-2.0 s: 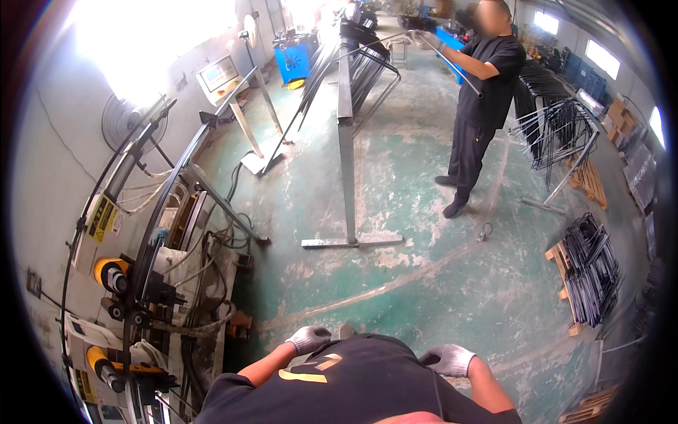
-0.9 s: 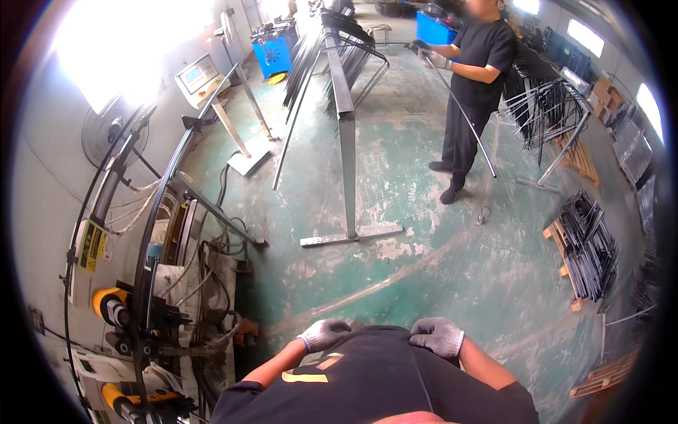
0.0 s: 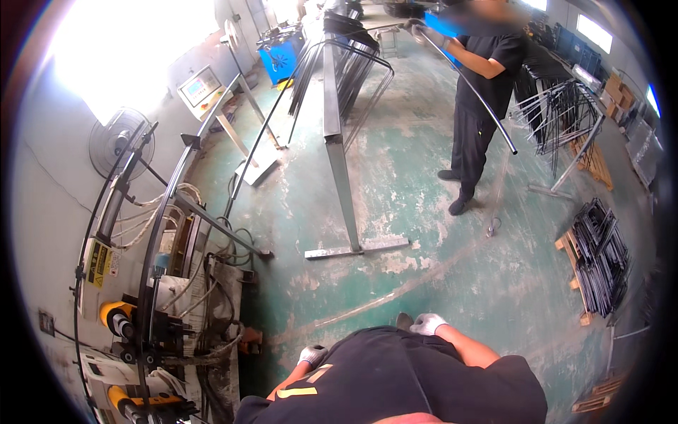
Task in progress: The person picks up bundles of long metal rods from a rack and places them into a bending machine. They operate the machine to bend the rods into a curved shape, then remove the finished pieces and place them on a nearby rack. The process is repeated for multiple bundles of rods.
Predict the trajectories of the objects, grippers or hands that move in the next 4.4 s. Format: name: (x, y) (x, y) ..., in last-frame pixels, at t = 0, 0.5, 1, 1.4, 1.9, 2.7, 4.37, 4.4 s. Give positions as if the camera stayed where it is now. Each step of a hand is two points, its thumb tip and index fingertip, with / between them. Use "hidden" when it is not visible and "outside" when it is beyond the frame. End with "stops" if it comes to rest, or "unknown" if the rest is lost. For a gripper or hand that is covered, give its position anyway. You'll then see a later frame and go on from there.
left hand: (327, 350)/(325, 350) (338, 342)/(332, 344) (343, 345)/(336, 345) (339, 347)/(333, 346) (335, 346)/(330, 345) (343, 356)/(338, 358) (348, 351)/(342, 350) (348, 350)/(343, 349)
right hand: (411, 329)/(416, 326) (419, 312)/(424, 308) (420, 313)/(425, 309) (419, 316)/(424, 312) (416, 319)/(422, 315) (420, 321)/(424, 317) (422, 313)/(426, 310) (422, 313)/(426, 310)

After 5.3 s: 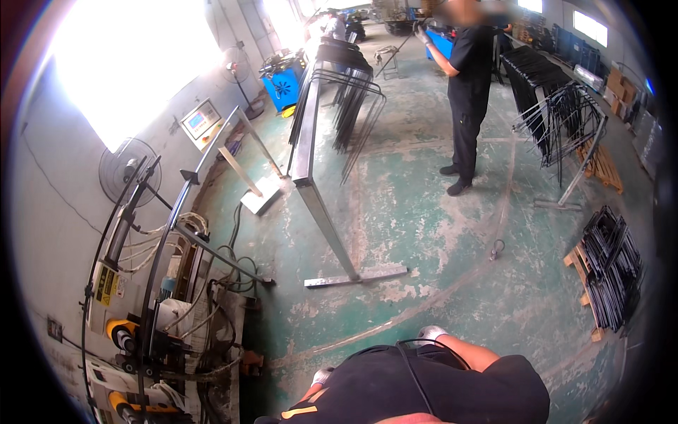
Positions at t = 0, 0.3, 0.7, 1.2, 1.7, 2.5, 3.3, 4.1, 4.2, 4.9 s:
left hand: (339, 373)/(335, 372) (339, 372)/(336, 372) (340, 374)/(337, 373) (341, 375)/(336, 374) (340, 371)/(336, 372) (343, 367)/(339, 370) (343, 370)/(342, 372) (340, 371)/(337, 375) (338, 374)/(337, 376) (345, 396)/(344, 397)

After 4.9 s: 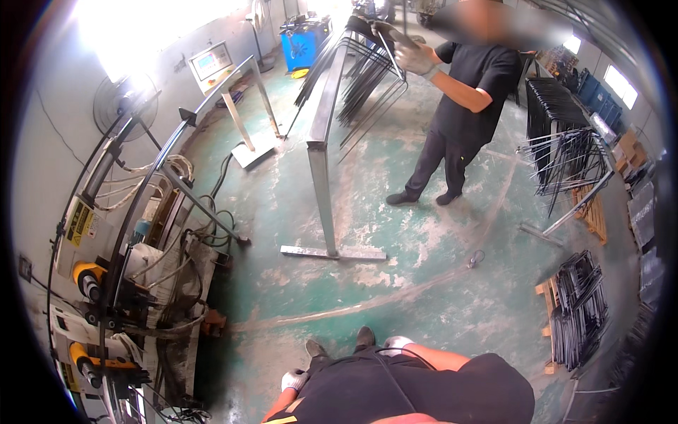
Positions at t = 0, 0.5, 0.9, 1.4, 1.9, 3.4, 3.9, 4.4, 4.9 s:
left hand: (306, 373)/(304, 374) (304, 361)/(302, 360) (308, 336)/(306, 336) (305, 318)/(301, 319) (395, 339)/(386, 338) (395, 340)/(388, 343) stops
right hand: (380, 353)/(385, 350) (389, 347)/(394, 345) (396, 355)/(399, 357) (422, 346)/(420, 351) (452, 341)/(450, 343) stops

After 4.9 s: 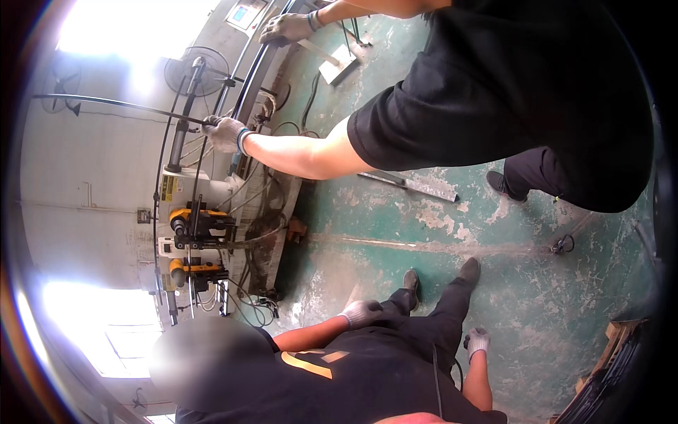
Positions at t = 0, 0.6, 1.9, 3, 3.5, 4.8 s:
left hand: (381, 313)/(380, 309) (383, 310)/(382, 307) (388, 305)/(387, 301) (390, 298)/(389, 295) (385, 303)/(386, 299) (387, 298)/(386, 294)
right hand: (472, 329)/(470, 330) (473, 329)/(471, 329) (473, 324)/(472, 326) (495, 304)/(491, 311) (493, 307)/(490, 312) (488, 310)/(487, 312)

